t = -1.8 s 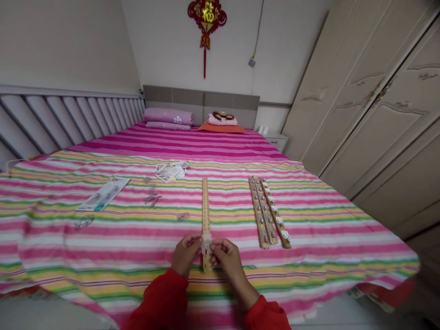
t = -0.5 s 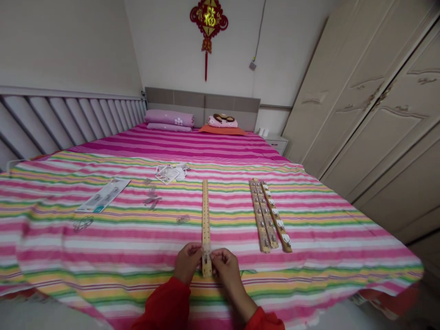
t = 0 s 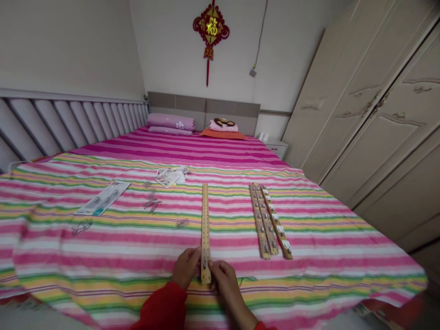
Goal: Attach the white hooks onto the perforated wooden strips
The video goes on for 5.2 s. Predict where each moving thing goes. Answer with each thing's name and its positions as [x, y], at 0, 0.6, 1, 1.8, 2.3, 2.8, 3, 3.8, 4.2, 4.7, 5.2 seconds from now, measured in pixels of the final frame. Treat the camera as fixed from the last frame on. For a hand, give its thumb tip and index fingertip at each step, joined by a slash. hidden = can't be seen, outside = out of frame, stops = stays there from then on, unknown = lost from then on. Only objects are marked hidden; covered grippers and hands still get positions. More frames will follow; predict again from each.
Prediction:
translucent white adhesive hook: [182, 223] [182, 223] [178, 225] [191, 233] [203, 242] [203, 243] [208, 242] [205, 241] stops
left hand: [205, 247]/[201, 255] [206, 246]/[200, 259] [183, 224]/[179, 224] [189, 236]/[188, 233] [199, 245]/[197, 244] [202, 249]/[202, 247] [205, 249]/[205, 250] [204, 240]/[202, 241] stops
right hand: [209, 259]/[211, 271] [210, 262]/[212, 275] [218, 258]/[217, 268] [211, 242]/[208, 248] [211, 246]/[209, 243] [212, 240]/[209, 236] [211, 239]/[209, 233] [211, 234]/[209, 235] [209, 233]/[208, 232] [210, 235]/[209, 234] [210, 235]/[210, 235]

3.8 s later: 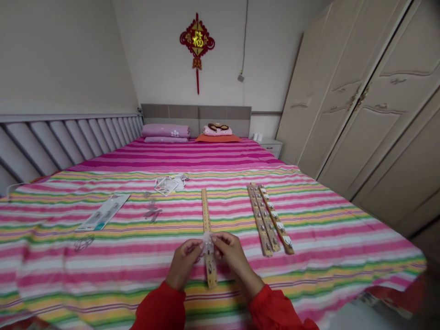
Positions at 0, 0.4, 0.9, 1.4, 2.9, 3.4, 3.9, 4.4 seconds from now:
translucent white adhesive hook: hidden hidden hidden hidden [150, 219] [151, 220] [162, 217] [195, 226]
left hand: [205, 243]/[204, 245] [209, 241]/[205, 243] [209, 242]/[204, 245] [207, 243]/[205, 245] [195, 227]/[192, 235] [150, 225]/[151, 223] [159, 224]/[158, 224] [192, 237]/[191, 233]

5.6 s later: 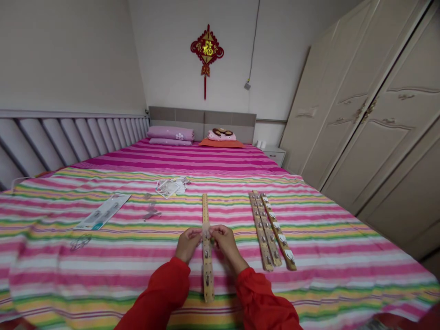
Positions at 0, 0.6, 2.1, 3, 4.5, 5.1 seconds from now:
translucent white adhesive hook: hidden [148, 216] [148, 216] hidden [194, 232] [205, 235]

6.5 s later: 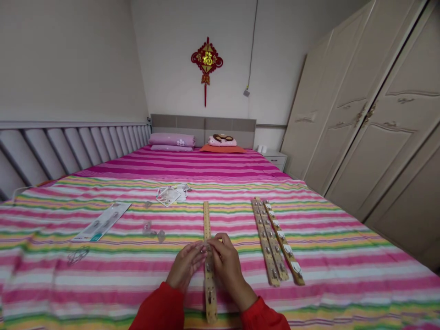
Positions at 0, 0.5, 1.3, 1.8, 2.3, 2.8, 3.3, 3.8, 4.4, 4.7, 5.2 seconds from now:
translucent white adhesive hook: [207, 245] [205, 243] [212, 242] [206, 232] [205, 223] [207, 217] [206, 218] [207, 218] [206, 219] [206, 223] [205, 248]
left hand: [202, 244]/[200, 242] [203, 248]/[201, 241] [207, 253]/[207, 252] [206, 239]/[205, 239] [208, 232]/[204, 231] [208, 229]/[205, 229] [207, 229]/[205, 229] [206, 230]/[203, 226] [208, 231]/[209, 227] [207, 230]/[207, 226] [204, 234]/[205, 234]
right hand: [215, 247]/[205, 243] [216, 246]/[209, 238] [211, 243]/[208, 241] [211, 233]/[210, 236] [210, 230]/[211, 231] [210, 230]/[210, 228] [210, 232]/[208, 228] [211, 231]/[209, 227] [211, 232]/[207, 226] [211, 231]/[209, 224] [211, 234]/[205, 238]

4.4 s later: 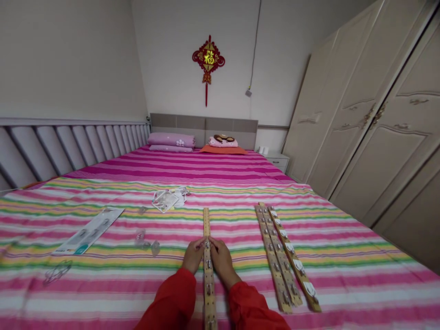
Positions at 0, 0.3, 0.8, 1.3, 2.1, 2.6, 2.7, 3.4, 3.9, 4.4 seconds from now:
translucent white adhesive hook: [155, 247] [155, 247] [155, 247] [155, 247] [153, 249] [167, 251] [175, 254] [199, 279] [208, 280] [206, 263]
perforated wooden strip: [208, 273] [208, 273] [208, 271] [208, 285] stops
left hand: [208, 244]/[209, 238] [207, 243]/[207, 237] [204, 248]/[205, 247] [204, 271]/[205, 264] [158, 251]/[153, 255] [162, 259]/[159, 261] [170, 265]/[165, 265] [187, 284]/[190, 284] [200, 283]/[202, 272] [206, 267]/[203, 260]
right hand: [211, 244]/[207, 237] [211, 243]/[209, 235] [211, 249]/[204, 252] [211, 268]/[204, 271] [217, 268]/[213, 274] [219, 269]/[214, 268] [220, 268]/[216, 267] [208, 281]/[210, 270] [207, 289]/[204, 290] [212, 267]/[208, 273]

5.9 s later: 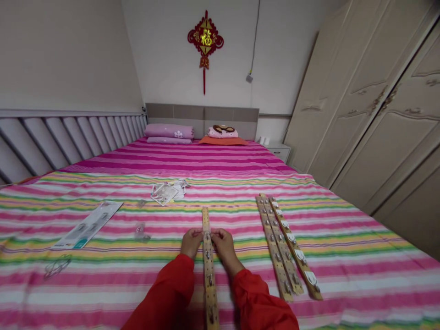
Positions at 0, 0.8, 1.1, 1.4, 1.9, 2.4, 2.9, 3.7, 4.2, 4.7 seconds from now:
translucent white adhesive hook: [140, 229] [140, 229] [140, 229] [140, 229] [141, 230] [148, 245] [183, 254] [206, 255] [211, 259] [213, 263]
translucent white adhesive hook: [144, 237] [144, 237] [144, 237] [144, 237] [138, 245] [128, 257] stops
left hand: [207, 232]/[204, 232] [207, 233]/[206, 229] [206, 234]/[206, 230] [193, 236]/[193, 232] [149, 239]/[150, 237] [146, 249]/[145, 244] [175, 256]/[175, 251] [206, 258]/[203, 253] [216, 280]/[214, 282] [213, 279]/[218, 287]
right hand: [210, 234]/[210, 234] [210, 234]/[208, 228] [210, 234]/[207, 229] [215, 235]/[214, 227] [216, 235]/[215, 234] [217, 235]/[216, 235] [209, 257]/[209, 253] [210, 259]/[211, 256] [222, 254]/[218, 259] [214, 262]/[216, 264]

